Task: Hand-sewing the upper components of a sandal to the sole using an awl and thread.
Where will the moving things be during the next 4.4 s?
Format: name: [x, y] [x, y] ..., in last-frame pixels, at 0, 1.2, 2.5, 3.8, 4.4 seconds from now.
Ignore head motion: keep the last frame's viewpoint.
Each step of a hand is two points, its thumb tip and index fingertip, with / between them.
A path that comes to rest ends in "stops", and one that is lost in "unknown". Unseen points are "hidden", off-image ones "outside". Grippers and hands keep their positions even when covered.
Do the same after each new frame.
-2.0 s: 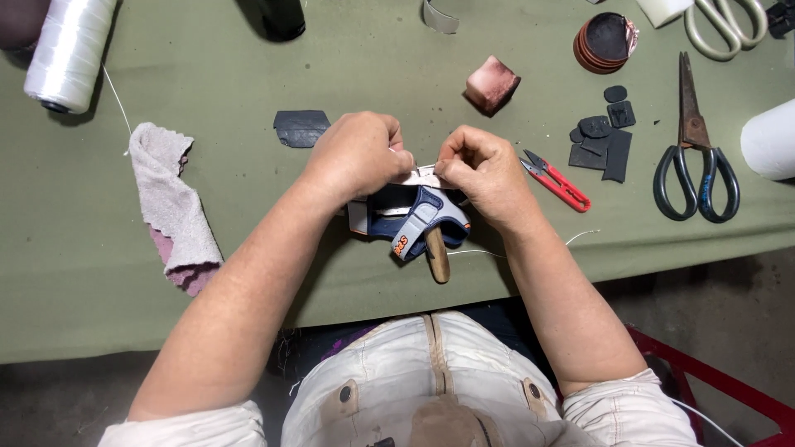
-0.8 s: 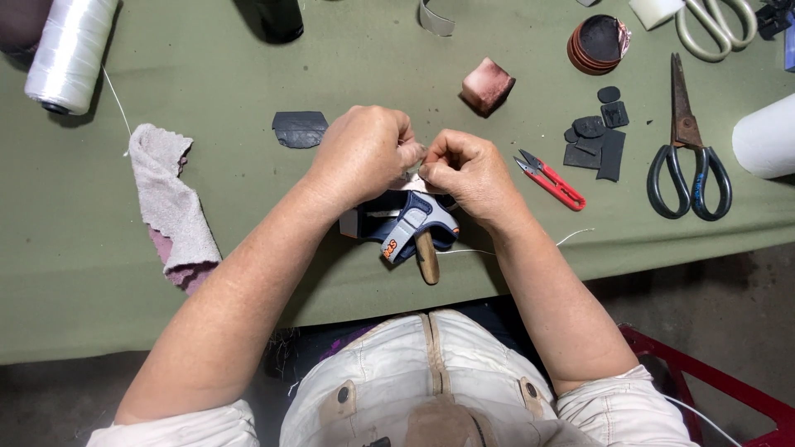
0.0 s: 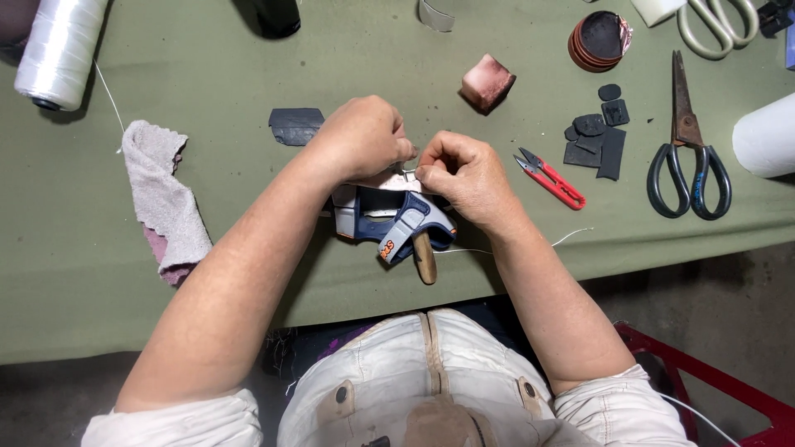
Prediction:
blue and grey child's sandal: [391, 211] [391, 211] [391, 211] [391, 211] [416, 236]
length of white thread: [410, 170] [405, 168] [408, 176] [393, 173] [412, 192]
left hand: [406, 149]/[394, 158] [383, 159]/[381, 165] [403, 164]/[392, 172] [379, 160]/[368, 169] [412, 192]/[393, 198]
right hand: [421, 175]/[422, 173] [415, 166]/[419, 166] [418, 176]/[416, 177] [415, 172]/[418, 175] [414, 186]/[419, 192]

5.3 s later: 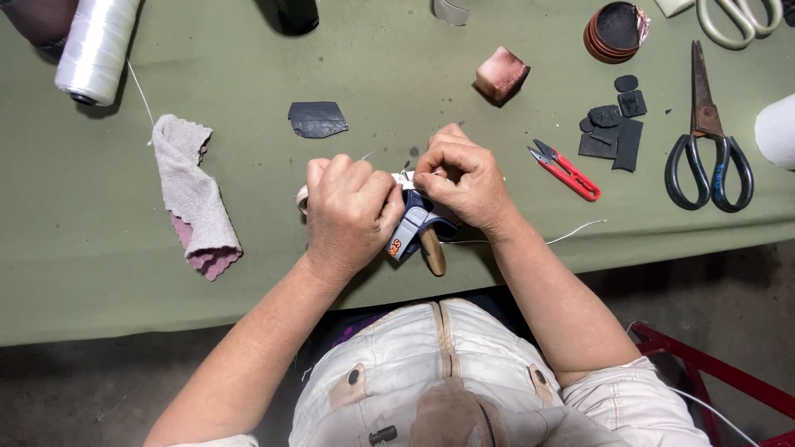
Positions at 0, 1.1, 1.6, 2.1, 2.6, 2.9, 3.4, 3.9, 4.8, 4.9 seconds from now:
blue and grey child's sandal: [410, 216] [416, 205] [406, 183] [406, 182] [410, 185] [403, 179] [395, 187] [403, 187] [387, 196] [389, 202]
wooden-handled awl: [432, 251] [430, 239] [419, 212] [430, 214] [435, 219] [431, 213] [427, 204] [438, 212] [432, 204] [463, 229]
length of white thread: [407, 178] [412, 144] [412, 144] [412, 144] [412, 144] [412, 144] [412, 144] [412, 144] [378, 141] [384, 143]
left hand: [398, 181]/[386, 190] [420, 178]/[407, 183] [396, 152]/[396, 158] [399, 143]/[396, 148] [404, 147]/[395, 151] [393, 141]/[390, 145] [385, 150]/[379, 155] [385, 149]/[377, 157] [361, 140]/[356, 147] [357, 137]/[356, 142]
right hand: [414, 177]/[422, 181] [435, 228]/[438, 226] [417, 221]/[433, 204] [422, 215]/[433, 215] [430, 222]/[432, 214] [428, 218]/[429, 204] [415, 210]/[425, 187] [422, 220]/[429, 200] [406, 216]/[411, 186] [417, 226]/[424, 195]

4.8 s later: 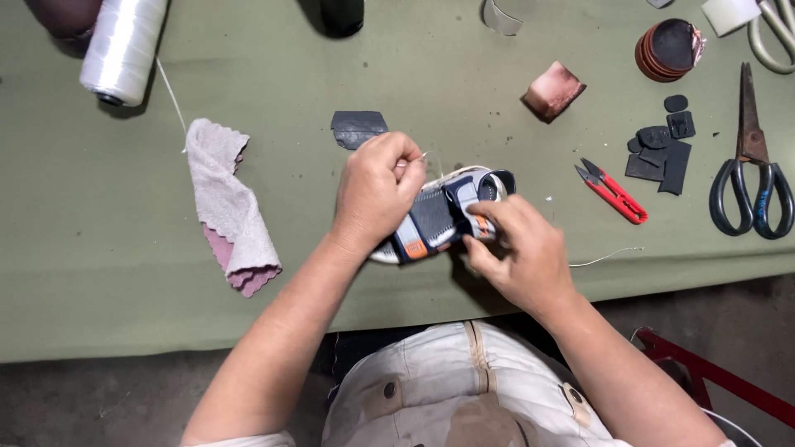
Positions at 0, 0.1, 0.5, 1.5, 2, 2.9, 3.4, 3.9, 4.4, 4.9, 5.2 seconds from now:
blue and grey child's sandal: [437, 216] [437, 222] [451, 230] [452, 229] [462, 225] stops
wooden-handled awl: [482, 226] [514, 253] [520, 280] [554, 257] [520, 226] [521, 225] [520, 227] [516, 221] [511, 225] [510, 235] [504, 231]
length of white thread: [430, 159] [435, 161] [361, 164] stops
left hand: [420, 161]/[414, 168] [415, 158]/[414, 163] [432, 181]/[440, 135] [436, 215]/[426, 218] [445, 212]/[425, 212] [441, 204]/[423, 223] [441, 205]/[422, 224] [452, 211]/[423, 212] [447, 212]/[434, 208] [449, 217]/[436, 209] [450, 220]/[435, 209]
right hand: [461, 240]/[467, 210] [470, 251]/[479, 219] [484, 274]/[494, 243] [558, 272]/[559, 242] [525, 235]/[523, 216] [523, 233]/[529, 220] [522, 233]/[528, 221] [521, 229]/[526, 214] [510, 233]/[518, 218] [500, 237]/[520, 230] [498, 233]/[516, 230]

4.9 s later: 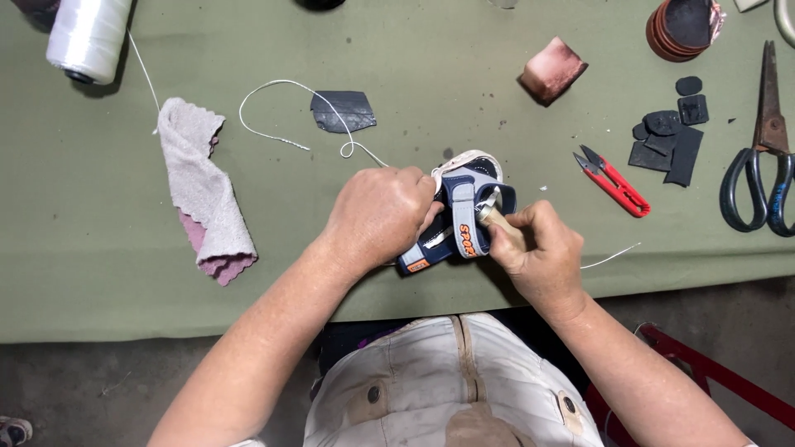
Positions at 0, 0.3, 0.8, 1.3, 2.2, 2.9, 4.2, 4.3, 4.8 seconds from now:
blue and grey child's sandal: [452, 211] [449, 210] [450, 215] [433, 222] [436, 224] [435, 224] [437, 235] stops
length of white thread: [348, 148] [348, 148] [348, 148] [425, 179] [432, 181] [430, 183] [442, 193] stops
left hand: [432, 204]/[419, 195] [433, 207]/[418, 195] [437, 213]/[415, 194] [412, 189]/[413, 192] [415, 177]/[420, 181] [417, 192]/[422, 191] [428, 200]/[431, 204] stops
right hand: [488, 226]/[510, 219] [485, 222]/[505, 219] [485, 228]/[505, 210] [493, 237]/[509, 222] [498, 234]/[503, 224] [497, 234]/[501, 224] [468, 192]/[476, 194] [472, 189]/[478, 193] [479, 183]/[488, 190]

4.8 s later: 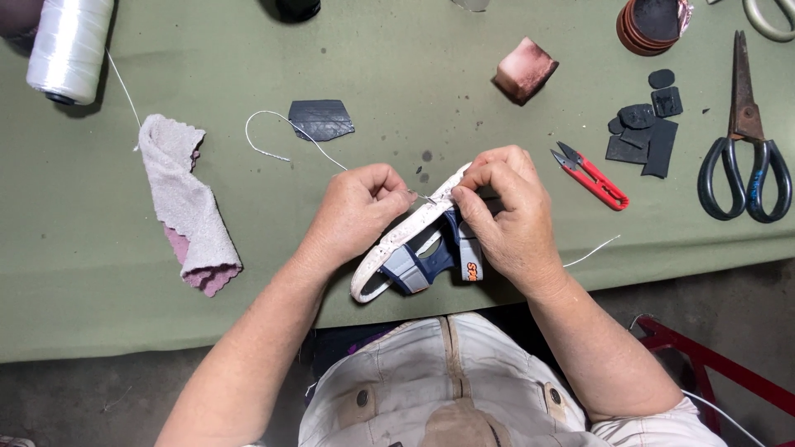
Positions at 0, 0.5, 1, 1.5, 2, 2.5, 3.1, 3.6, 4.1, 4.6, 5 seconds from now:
blue and grey child's sandal: [420, 242] [420, 241] [419, 242] [417, 245] [417, 248] [420, 250] [427, 241] [402, 233] [412, 235] [406, 236] [403, 234]
wooden-handled awl: hidden hidden hidden hidden hidden hidden [490, 247] [463, 233] [459, 237] [464, 238] [465, 239]
length of white thread: [425, 196] [427, 197] [433, 194] [422, 198] [431, 191] [430, 197] [424, 200] [405, 189] [402, 190] [393, 194] [376, 200]
left hand: [406, 201]/[406, 203] [424, 180]/[419, 186] [439, 180]/[425, 186] [407, 207]/[399, 216] [419, 205]/[420, 193] [424, 204]/[433, 195] [421, 201]/[419, 207] [403, 194]/[403, 201] [404, 213]/[392, 213] [408, 226]/[377, 237] [358, 213]/[337, 237]
right hand: [454, 187]/[464, 194] [452, 186]/[463, 193] [451, 184]/[461, 191] [444, 181]/[452, 190] [441, 174]/[451, 183] [437, 175]/[447, 184] [480, 250]/[483, 236] [445, 241]/[456, 227] [443, 238]/[449, 220] [444, 239]/[449, 225] [445, 239]/[451, 229]

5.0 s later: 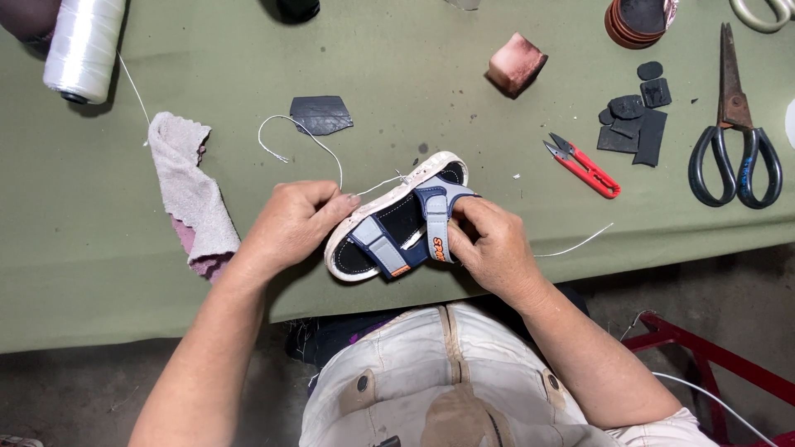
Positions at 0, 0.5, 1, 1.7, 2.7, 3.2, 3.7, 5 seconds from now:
blue and grey child's sandal: [400, 221] [401, 220] [426, 231] [421, 236] [414, 243] stops
wooden-handled awl: [460, 225] [467, 228] [483, 260] stops
length of white thread: [373, 187] [363, 177] [412, 205] [420, 202] [428, 197] [425, 188] [426, 192] [428, 186]
left hand: [355, 199]/[336, 223] [381, 190]/[384, 158] [400, 213]/[402, 218] [402, 208]/[403, 214] [417, 202]/[419, 202] [423, 179]/[409, 187] [429, 184]/[415, 190] [424, 199]/[428, 171]
right hand: [440, 225]/[446, 216] [445, 226]/[450, 217] [473, 237]/[477, 188] [467, 198]/[468, 196] [447, 183]/[451, 185] [437, 184]/[444, 184] [438, 182]/[443, 183] [439, 177]/[454, 182]

